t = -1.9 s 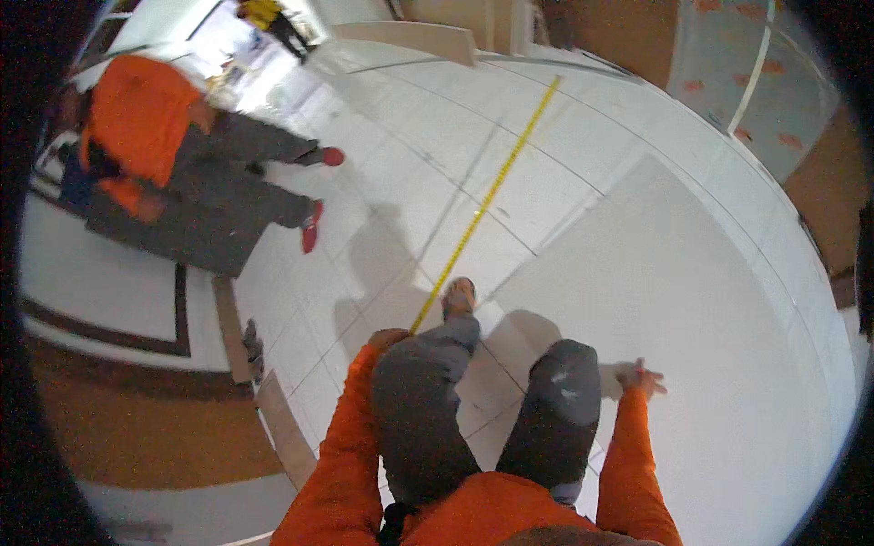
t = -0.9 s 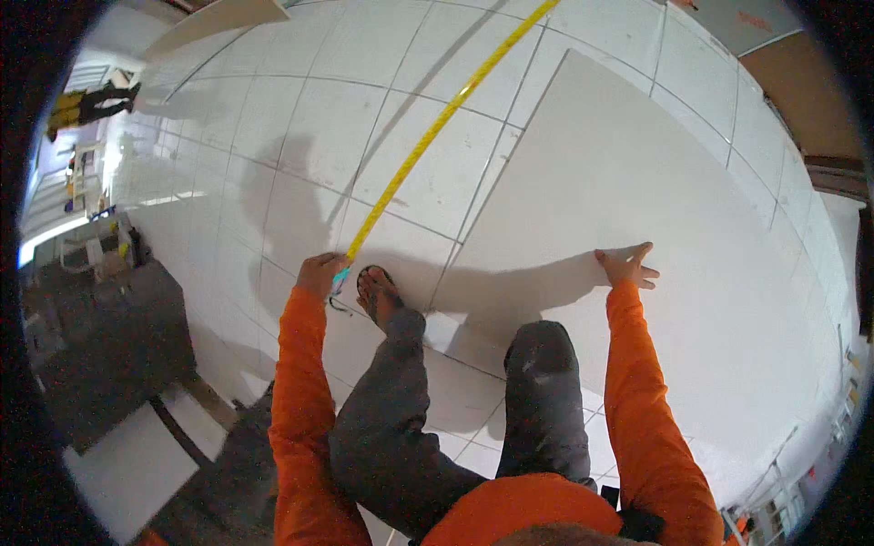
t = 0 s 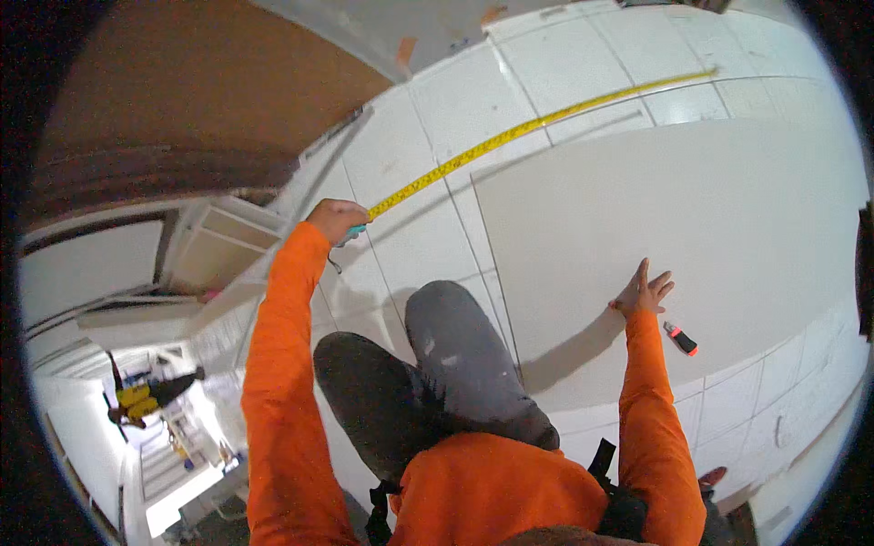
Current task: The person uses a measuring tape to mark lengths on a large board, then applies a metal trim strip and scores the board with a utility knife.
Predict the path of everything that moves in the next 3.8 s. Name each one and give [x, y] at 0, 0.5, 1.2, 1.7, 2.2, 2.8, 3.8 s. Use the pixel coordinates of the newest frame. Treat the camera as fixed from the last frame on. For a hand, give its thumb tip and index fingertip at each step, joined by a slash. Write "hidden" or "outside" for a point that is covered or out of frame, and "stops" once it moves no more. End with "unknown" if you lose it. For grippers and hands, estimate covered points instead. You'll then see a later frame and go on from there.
pink and teal tape measure with yellow blade: [355, 231] [445, 229] [474, 256] [473, 246] [476, 260] [483, 262] [497, 271]
left hand: [361, 224]/[363, 225] [475, 222]/[467, 232] [483, 254]/[480, 249] [479, 245]/[474, 246] [476, 254]/[473, 255] [486, 265]/[485, 261] [506, 255]/[502, 261]
right hand: [607, 306]/[639, 261] [572, 319]/[595, 301] [555, 334]/[580, 318] [558, 338]/[581, 326] [558, 341]/[579, 331] [608, 316]/[617, 313] [633, 190]/[624, 196]

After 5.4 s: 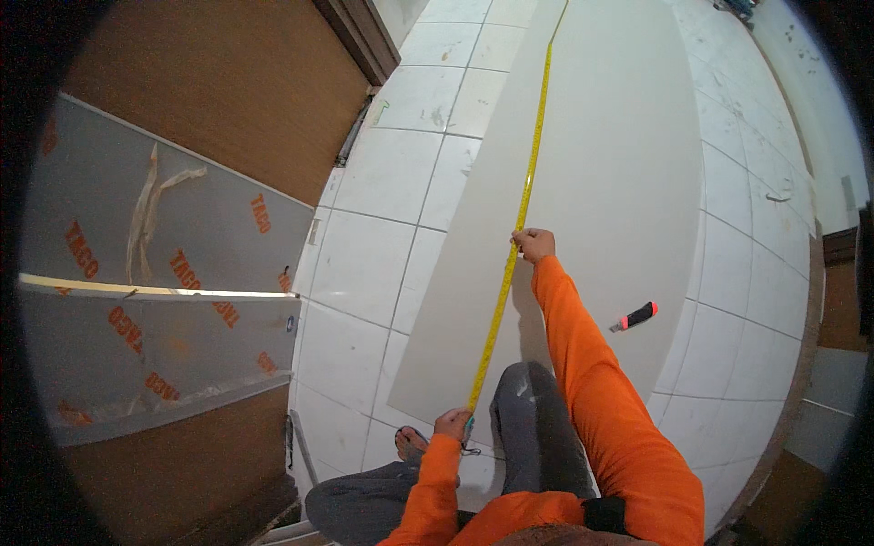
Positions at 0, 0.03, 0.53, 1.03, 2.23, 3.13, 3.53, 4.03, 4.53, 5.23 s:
pink and teal tape measure with yellow blade: [467, 427] [467, 428] [461, 437] [458, 373] [488, 210] [497, 228] [464, 250] [422, 313] [407, 356] [423, 324]
left hand: [468, 412]/[471, 412] [468, 413]/[471, 413] [465, 423]/[465, 421] [460, 357]/[462, 356] [488, 197]/[489, 206] [487, 215]/[486, 221] [466, 243]/[466, 248] [433, 311]/[426, 303] [419, 356]/[407, 338] [419, 365]/[423, 328]
right hand: [512, 231]/[513, 240] [511, 228]/[513, 237] [527, 203]/[528, 210] [551, 301]/[564, 282] [548, 310]/[561, 289] stops

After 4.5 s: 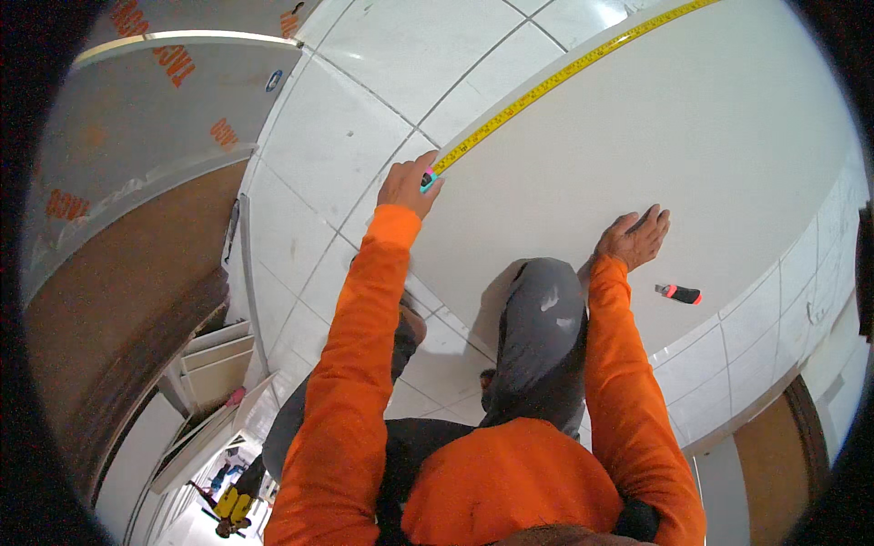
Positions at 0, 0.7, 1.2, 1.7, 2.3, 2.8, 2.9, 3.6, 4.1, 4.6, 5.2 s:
pink and teal tape measure with yellow blade: [427, 180] [469, 147] [442, 171] [449, 162] [411, 192] [371, 247] [375, 244] [363, 250] stops
black and red utility knife: [683, 293] [683, 293] [683, 293] [683, 293] [683, 293] [683, 293] [683, 293] [683, 293] [683, 293] [667, 234] [606, 133]
left hand: [438, 181]/[433, 151] [432, 191]/[461, 148] [436, 185]/[462, 148] [442, 182]/[462, 144] [407, 210]/[427, 169] [375, 255]/[361, 222] [381, 249]/[365, 216] [446, 200]/[428, 159] [484, 163]/[467, 127] [496, 187]/[479, 147] [533, 156]/[522, 114]

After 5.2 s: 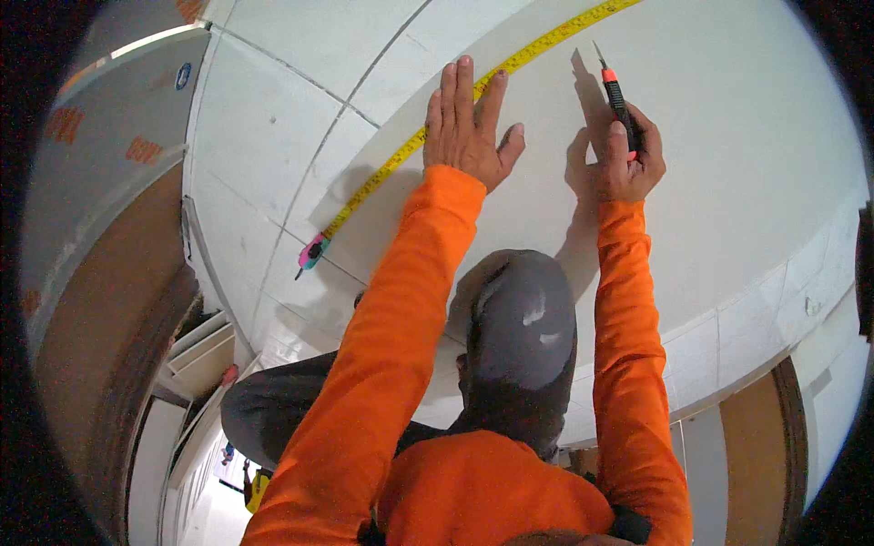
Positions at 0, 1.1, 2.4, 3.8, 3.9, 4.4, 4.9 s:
black and red utility knife: [617, 104] [620, 100] [619, 93] [611, 91] [618, 86] [539, 102] [532, 109]
right hand: [616, 121]/[623, 108] [614, 113]/[629, 108] [625, 109]/[629, 105] [622, 113]/[624, 102] [626, 115]/[622, 99] [546, 114]/[540, 104] [537, 102]/[533, 107]

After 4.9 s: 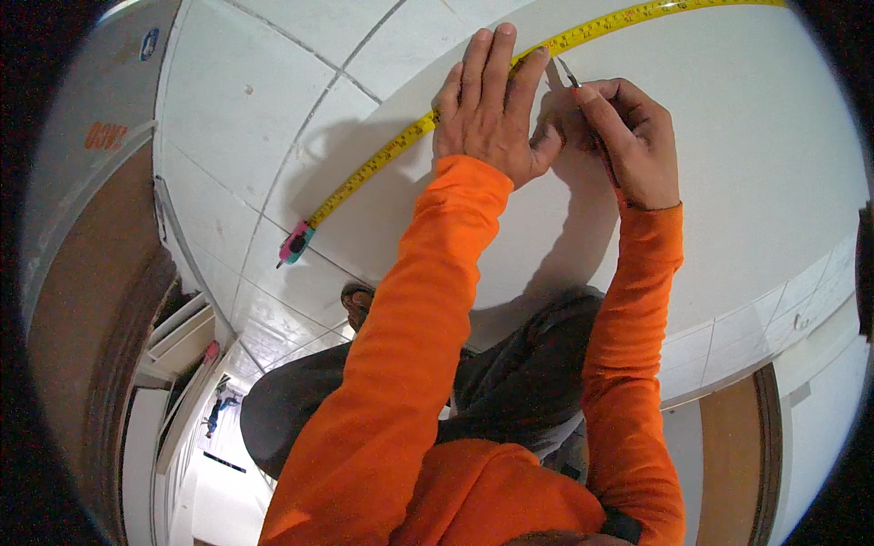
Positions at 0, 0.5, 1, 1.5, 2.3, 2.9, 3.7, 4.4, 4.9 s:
black and red utility knife: [583, 104] [596, 127] stops

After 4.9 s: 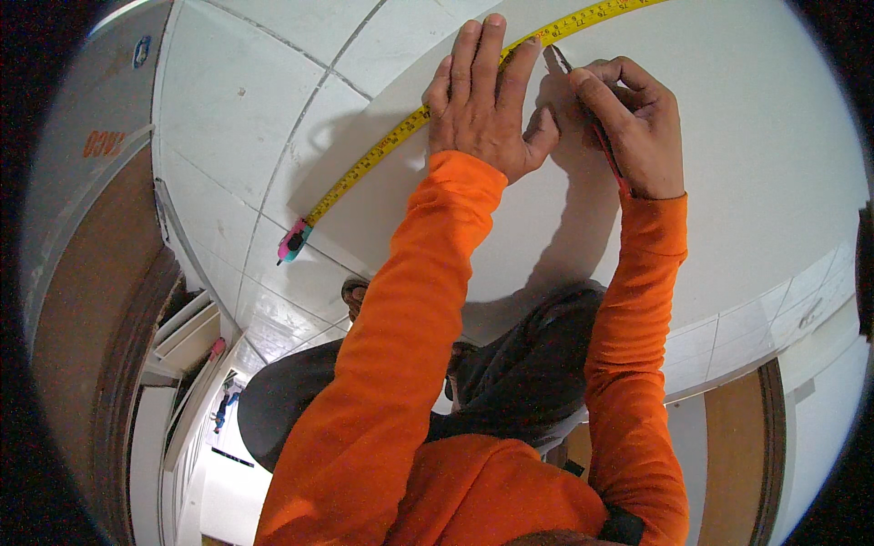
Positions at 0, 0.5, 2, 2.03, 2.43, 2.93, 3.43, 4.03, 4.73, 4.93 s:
black and red utility knife: [595, 123] [595, 123] [590, 102] [592, 103] [593, 112] [599, 112] [599, 118] [607, 138] [602, 119] [600, 119]
right hand: [582, 79]/[580, 85] [581, 80]/[579, 84] [582, 76]/[581, 85] [582, 75]/[582, 85] [579, 71]/[582, 89] [581, 70]/[585, 89] [583, 74]/[585, 91] [601, 96]/[594, 103] [586, 77]/[586, 86] [584, 76]/[584, 85]

